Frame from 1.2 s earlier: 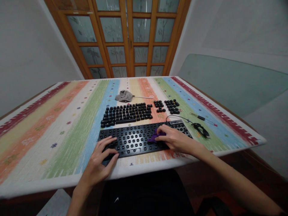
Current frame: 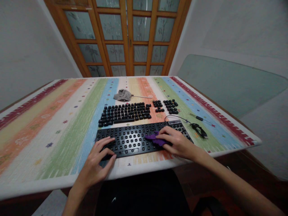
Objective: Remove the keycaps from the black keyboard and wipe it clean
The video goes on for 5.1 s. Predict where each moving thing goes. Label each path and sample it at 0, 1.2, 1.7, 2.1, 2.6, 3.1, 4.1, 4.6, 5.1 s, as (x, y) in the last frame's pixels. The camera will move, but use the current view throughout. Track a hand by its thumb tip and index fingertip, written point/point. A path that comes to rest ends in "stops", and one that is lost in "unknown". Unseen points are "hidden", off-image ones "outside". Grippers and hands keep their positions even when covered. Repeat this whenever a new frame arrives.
purple cleaning cloth: (156, 139) (160, 142) (168, 129) (157, 134) (159, 127) (155, 128) (157, 128) (156, 126) (162, 134)
right hand: (163, 142)/(156, 140) (166, 150)/(164, 152) (172, 129)/(166, 127) (161, 139)/(158, 139) (161, 126)/(155, 125) (157, 133)/(153, 132) (157, 129)/(155, 128) (157, 129)/(155, 128) (161, 128)/(158, 130)

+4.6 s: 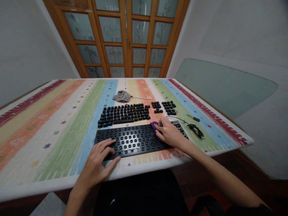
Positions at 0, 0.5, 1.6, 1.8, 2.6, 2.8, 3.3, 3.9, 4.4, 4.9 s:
purple cleaning cloth: (155, 127) (161, 134) (158, 126) (157, 126) (171, 126) (164, 124) (165, 124) (170, 129) (169, 131) (163, 126)
right hand: (156, 130)/(154, 129) (160, 128)/(157, 130) (160, 129)/(161, 129) (160, 130)/(162, 132) (171, 118)/(171, 119) (166, 127)/(163, 126) (166, 126)/(165, 126) (170, 123)/(168, 123) (169, 128)/(168, 131) (165, 129)/(162, 128)

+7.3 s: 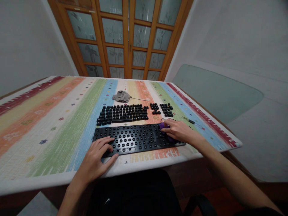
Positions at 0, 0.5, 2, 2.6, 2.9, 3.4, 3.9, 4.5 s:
purple cleaning cloth: (163, 126) (165, 131) (168, 134) (166, 136) (168, 138) (172, 139) (171, 140) (172, 138)
right hand: (166, 131)/(162, 131) (166, 131)/(162, 133) (173, 134)/(169, 133) (171, 139)/(166, 139) (168, 147)/(161, 144) (165, 151)/(166, 156) (169, 148)/(168, 152) (172, 148)/(167, 147)

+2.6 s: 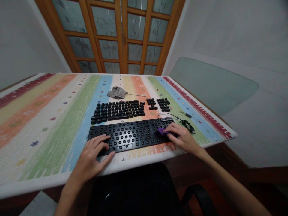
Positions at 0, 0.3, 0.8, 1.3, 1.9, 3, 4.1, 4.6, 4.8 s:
purple cleaning cloth: (162, 131) (165, 133) (168, 134) (167, 135) (169, 133) (170, 119) (165, 122) (167, 126) (171, 129)
right hand: (168, 134)/(163, 135) (165, 142)/(158, 140) (162, 146)/(163, 151) (166, 143)/(165, 147) (168, 143)/(164, 142) (175, 123)/(170, 120) (174, 122)/(165, 120) (177, 127)/(168, 129) (179, 124)/(171, 127)

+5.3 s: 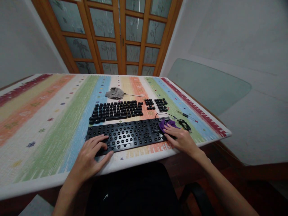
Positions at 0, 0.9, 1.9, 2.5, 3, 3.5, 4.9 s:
purple cleaning cloth: (167, 125) (171, 131) (165, 131) (162, 123) (167, 127) (176, 134) (91, 84)
left hand: (111, 152)/(106, 151) (111, 153)/(106, 151) (111, 152)/(106, 150) (111, 151)/(108, 147) (111, 150)/(106, 138) (110, 150)/(96, 130) (87, 75)/(86, 75)
right hand: (167, 134)/(161, 131) (174, 141)/(165, 137) (170, 132)/(161, 129) (168, 126)/(158, 124) (177, 128)/(169, 124) (182, 134)/(174, 131) (146, 112)/(140, 110)

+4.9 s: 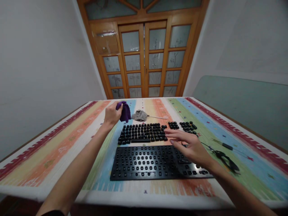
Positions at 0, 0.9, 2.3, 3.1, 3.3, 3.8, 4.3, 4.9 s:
purple cleaning cloth: (125, 112) (130, 117) stops
left hand: (122, 105)/(122, 104) (127, 116)/(127, 116) (117, 144)/(119, 144) (118, 148)/(120, 148) (117, 149)/(121, 149) (117, 148)/(120, 149) (117, 149)/(120, 149) (115, 149)/(117, 148)
right hand: (172, 140)/(165, 138) (186, 130)/(181, 129) (190, 132)/(186, 131) (189, 133)/(186, 132) (189, 133)/(186, 133) (188, 135)/(184, 135) (188, 136)/(185, 136) (187, 137)/(184, 138)

